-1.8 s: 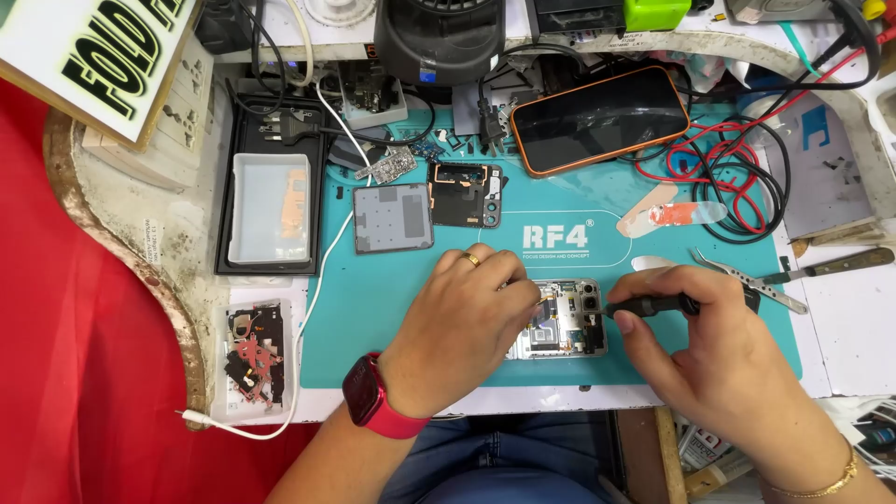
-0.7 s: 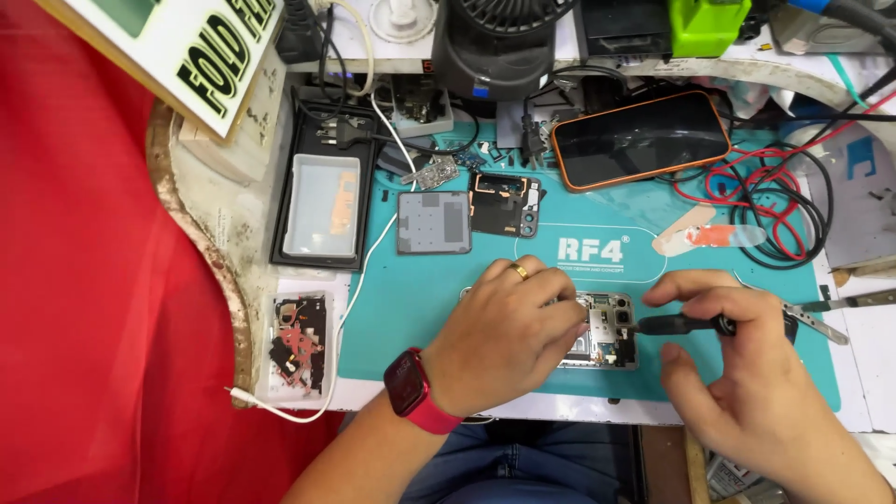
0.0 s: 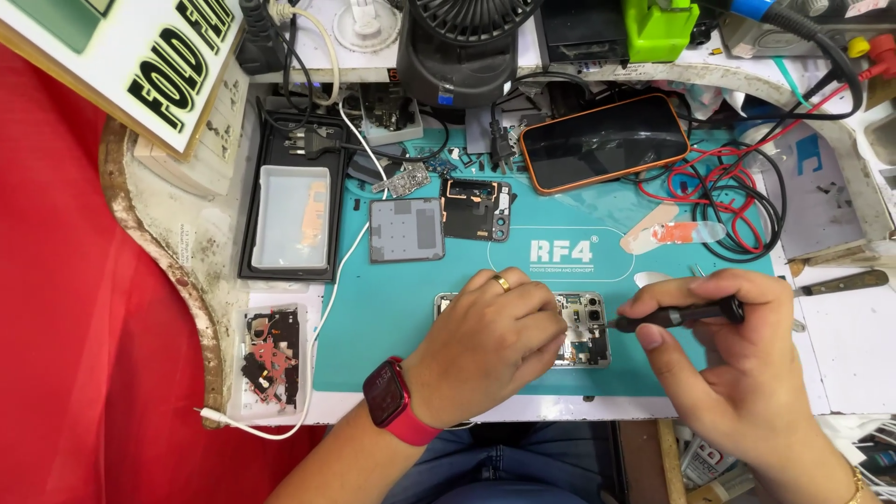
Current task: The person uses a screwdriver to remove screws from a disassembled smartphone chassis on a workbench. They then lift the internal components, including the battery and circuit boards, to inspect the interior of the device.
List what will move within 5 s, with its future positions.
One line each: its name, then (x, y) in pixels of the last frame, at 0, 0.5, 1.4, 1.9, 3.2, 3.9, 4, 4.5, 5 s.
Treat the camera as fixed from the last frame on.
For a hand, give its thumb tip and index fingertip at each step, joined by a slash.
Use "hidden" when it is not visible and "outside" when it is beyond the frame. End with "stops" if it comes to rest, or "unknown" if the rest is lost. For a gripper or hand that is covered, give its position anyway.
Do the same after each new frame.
black precision screwdriver: (672, 316) (654, 326) (629, 342) (637, 340) (670, 333) (663, 318) stops
left hand: (565, 333)/(552, 338) (547, 313)/(537, 319) (550, 315)/(535, 324) (558, 322)/(531, 335) (574, 344)/(572, 344) (572, 339)/(558, 343) stops
right hand: (655, 334)/(701, 296) (633, 344)/(647, 295) (600, 351)/(622, 335) (604, 357)/(635, 321) (641, 351)/(684, 288) (641, 334)/(664, 290) (643, 333)/(668, 287) (641, 332)/(670, 289) (642, 336)/(679, 297)

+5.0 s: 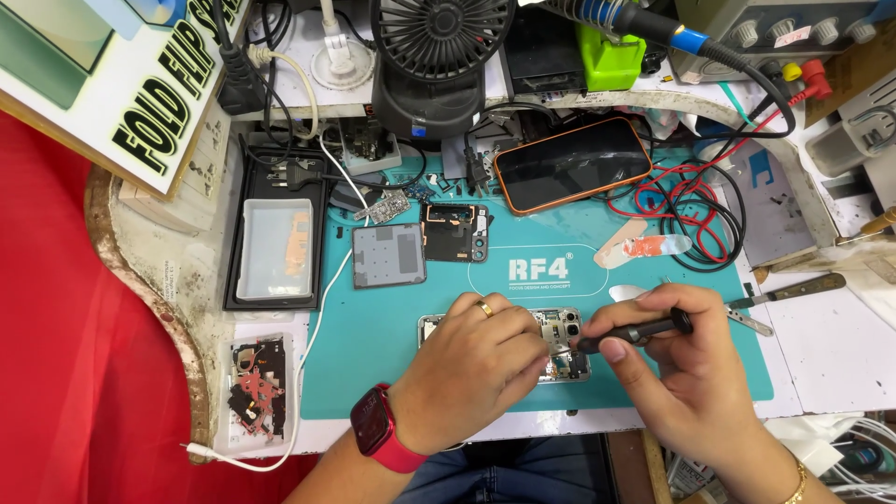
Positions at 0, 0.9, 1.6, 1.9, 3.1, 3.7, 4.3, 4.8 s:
black precision screwdriver: (633, 333) (578, 373) (581, 368) (586, 372) (589, 368) (618, 357) (659, 303) (706, 299)
left hand: (549, 356)/(537, 359) (521, 314)/(513, 325) (456, 282)/(460, 285) (506, 361)/(510, 376) (509, 362)/(504, 371) (524, 370)/(530, 373) (247, 286)/(265, 277) (505, 401)/(484, 332)
right hand: (614, 349)/(644, 310) (554, 388)/(569, 359) (570, 386)/(581, 369) (579, 383)/(594, 367) (605, 384)/(599, 366) (613, 378)/(638, 350) (646, 310)/(681, 258) (679, 316)/(672, 248)

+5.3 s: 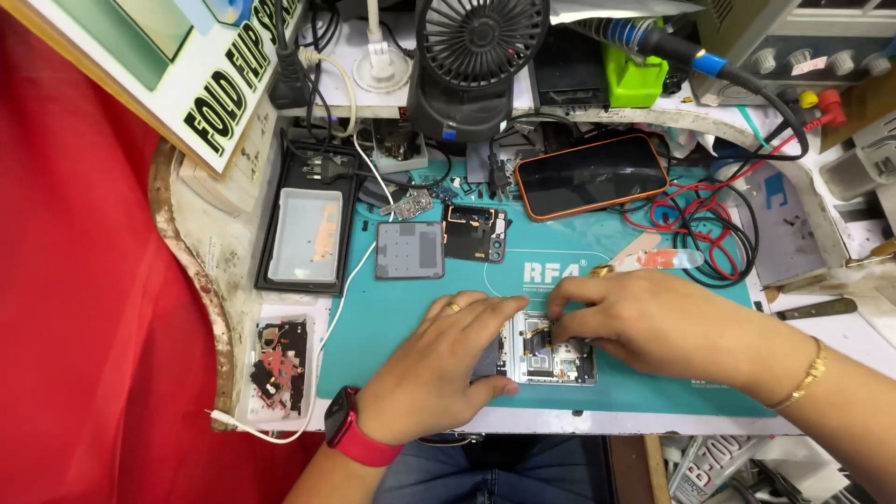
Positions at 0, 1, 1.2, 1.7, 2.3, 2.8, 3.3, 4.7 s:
black precision screwdriver: (649, 323) (544, 348) (546, 352) (554, 344) (574, 326) (481, 198) (649, 296) (559, 312)
metal shield bracket: (566, 350) (564, 350) (565, 353) (563, 343) (555, 338) (455, 227) stops
left hand: (515, 390)/(526, 301) (512, 391)/(509, 305) (513, 392)/(511, 304) (511, 392)/(513, 305) (512, 392)/(515, 304) (509, 394)/(510, 299) (506, 395)/(502, 297) (513, 393)/(505, 313)
right hand: (599, 333)/(560, 342) (582, 317)/(558, 343) (582, 321)/(546, 347) (583, 321)/(573, 352) (588, 325)/(571, 346) (469, 213)/(464, 216) (648, 287)/(641, 283) (538, 323)/(565, 293)

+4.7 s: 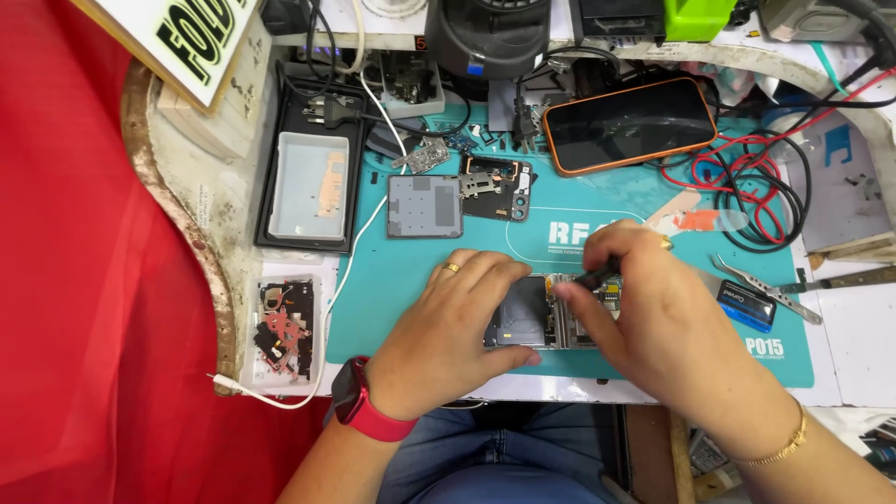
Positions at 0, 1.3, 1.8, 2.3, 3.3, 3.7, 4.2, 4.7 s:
black precision screwdriver: (591, 279) (616, 305) (591, 312) (579, 317) (599, 312) (610, 308) (566, 294) (584, 279)
left hand: (537, 364)/(529, 279) (512, 277)/(477, 310) (520, 301)/(506, 307) (520, 302)/(508, 308) (538, 320)/(528, 320) (543, 322)/(538, 321) (443, 297)/(440, 307) (283, 230)/(292, 185)
right hand: (567, 291)/(599, 258) (602, 319)/(636, 295) (567, 318)/(580, 311) (565, 342)/(595, 312) (592, 337)/(612, 306) (599, 326)/(627, 301) (555, 313)/(571, 258) (573, 296)/(596, 248)

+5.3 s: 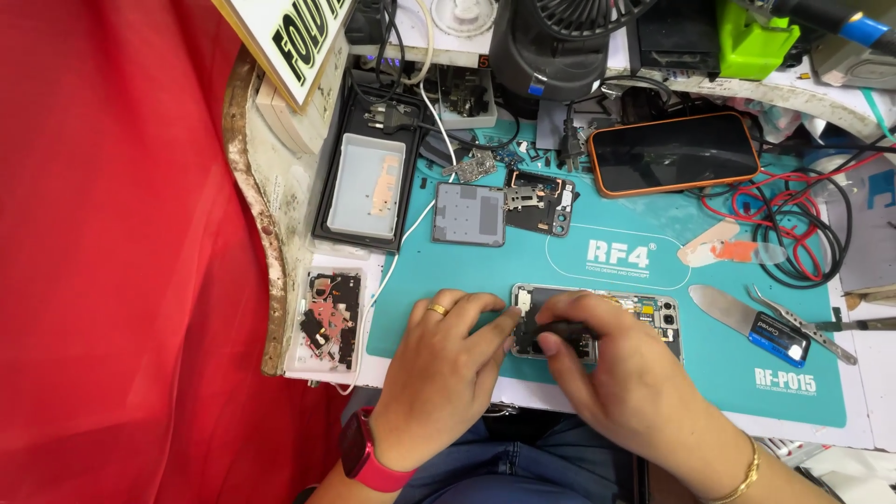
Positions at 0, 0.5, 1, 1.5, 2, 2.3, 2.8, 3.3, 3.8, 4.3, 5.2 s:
black precision screwdriver: (560, 330) (554, 331) (558, 325) (567, 317) (582, 340) (576, 340) (576, 343) (572, 349) (568, 354) (564, 360) (572, 344)
left hand: (500, 337)/(517, 311) (496, 335)/(516, 301) (495, 337)/(516, 308) (520, 346)/(520, 319) (511, 325)/(493, 344) (513, 329)/(503, 339) stops
right hand: (548, 341)/(540, 321) (540, 340)/(532, 318) (555, 338)/(553, 312) (561, 333)/(574, 307) (568, 358)/(586, 327) (562, 355)/(577, 325) (563, 360)/(579, 329) (525, 367)/(528, 361) (543, 384)/(531, 382) (571, 378)/(549, 354) (540, 361)/(564, 335)

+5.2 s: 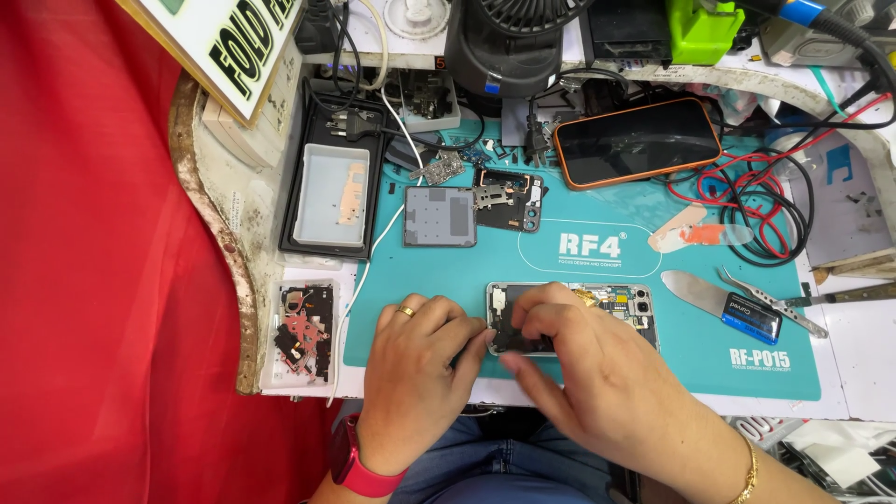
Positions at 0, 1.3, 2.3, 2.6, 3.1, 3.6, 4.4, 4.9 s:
black precision screwdriver: (539, 340) (641, 305) (697, 284) (700, 284) (705, 281) (706, 279) (598, 303) (541, 301)
left hand: (488, 330)/(480, 338) (479, 342)/(482, 358) (429, 302)/(439, 309) (467, 352)/(488, 360) (486, 341)/(495, 362) (306, 219)/(327, 208) (459, 332)/(475, 312) (470, 346)/(487, 323)
right hand: (510, 359)/(530, 332) (625, 319)/(665, 293) (679, 294)/(732, 267) (682, 297)/(734, 267) (682, 294)/(737, 267) (687, 289)/(742, 261) (582, 320)/(611, 281) (532, 315)/(551, 288)

